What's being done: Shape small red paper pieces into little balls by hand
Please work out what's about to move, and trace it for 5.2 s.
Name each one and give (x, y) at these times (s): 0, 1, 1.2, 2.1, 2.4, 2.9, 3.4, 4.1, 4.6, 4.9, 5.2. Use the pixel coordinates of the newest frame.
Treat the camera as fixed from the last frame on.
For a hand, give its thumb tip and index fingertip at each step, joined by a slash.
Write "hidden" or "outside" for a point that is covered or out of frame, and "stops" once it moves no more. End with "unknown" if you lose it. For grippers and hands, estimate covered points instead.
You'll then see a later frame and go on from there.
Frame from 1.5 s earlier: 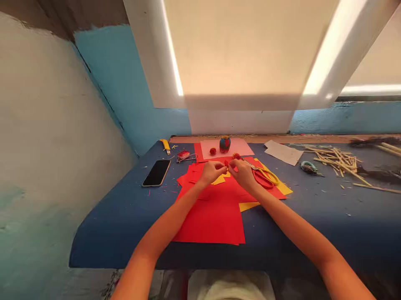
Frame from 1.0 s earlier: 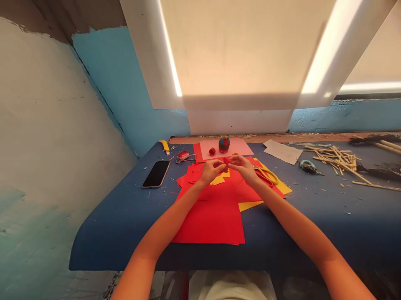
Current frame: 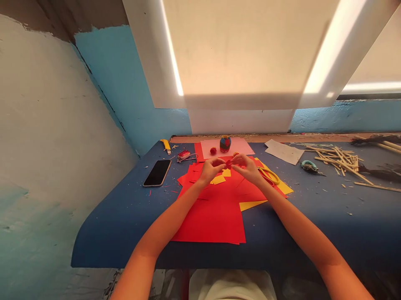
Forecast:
left hand: (228, 164)/(226, 165) (229, 167)/(229, 169) (228, 166)/(228, 169) (228, 168)/(228, 172) (227, 167)/(228, 171) (228, 168)/(228, 173) (225, 165)/(227, 168) (223, 158)/(224, 160) (227, 165)/(227, 167) stops
right hand: (231, 166)/(233, 162) (228, 168)/(234, 163) (227, 169)/(231, 164) (231, 166)/(229, 169) (231, 165)/(229, 170) (231, 167)/(230, 171) (230, 165)/(228, 166) (226, 167)/(223, 160) (229, 163)/(229, 164) stops

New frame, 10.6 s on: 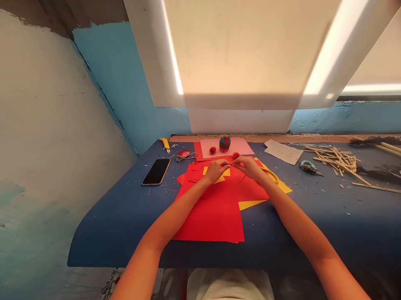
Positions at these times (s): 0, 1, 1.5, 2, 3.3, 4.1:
small folded red paper piece: (231, 164) (241, 167) (240, 168) (240, 168) hidden hidden
small red paper square: hidden (193, 165) (194, 158) (176, 143) (227, 162) (224, 171)
left hand: (229, 166)/(230, 167) (195, 168)/(194, 168) (190, 159)/(190, 162) (171, 144)/(176, 147) (225, 163)/(222, 166) (225, 169)/(223, 172)
right hand: (233, 164)/(232, 166) (242, 166)/(243, 169) (241, 164)/(241, 167) (194, 162)/(193, 163) (230, 164)/(232, 159) (231, 171)/(227, 175)

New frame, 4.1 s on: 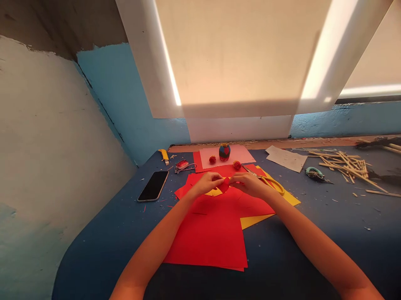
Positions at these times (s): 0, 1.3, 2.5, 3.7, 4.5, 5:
small red paper square: (225, 183) (227, 175) (227, 176) (227, 176) (229, 174) (227, 177)
right hand: (233, 183)/(228, 187) (228, 176)/(227, 176) (228, 176)/(228, 179) (227, 177)/(229, 179) (232, 172)/(233, 181) (231, 175)/(230, 176)

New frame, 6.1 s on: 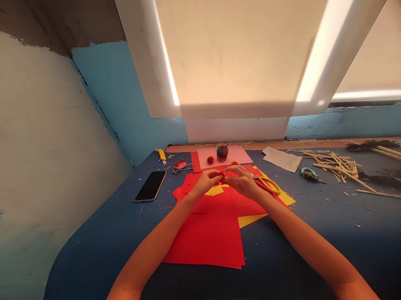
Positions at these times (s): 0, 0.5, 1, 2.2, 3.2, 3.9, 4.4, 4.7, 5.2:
right hand: (227, 181)/(224, 183) (227, 179)/(225, 181) (229, 180)/(228, 183) (230, 177)/(229, 179) (229, 174)/(228, 171) (228, 179)/(225, 180) (230, 179)/(220, 178) (227, 182)/(221, 179) (227, 176)/(227, 178)

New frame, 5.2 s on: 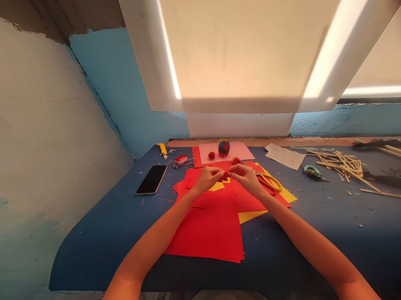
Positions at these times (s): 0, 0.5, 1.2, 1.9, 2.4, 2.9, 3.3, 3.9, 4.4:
small red paper square: (226, 175) (227, 183) (226, 172) (226, 171) (225, 172) (227, 175) (225, 170) (227, 178) (227, 175)
left hand: (225, 172)/(228, 178) (224, 184)/(228, 188) (225, 175)/(226, 179) (224, 175)/(226, 176) (224, 177)/(226, 180) (227, 174)/(226, 174) (226, 172)/(225, 169) (225, 176)/(227, 180) (226, 174)/(228, 179)
right hand: (229, 172)/(229, 174) (229, 180)/(225, 175) (229, 174)/(228, 175) (227, 172)/(230, 173) (227, 174)/(231, 167) (232, 173)/(229, 173) (228, 174)/(229, 167) (228, 175)/(228, 179) (230, 172)/(228, 175)

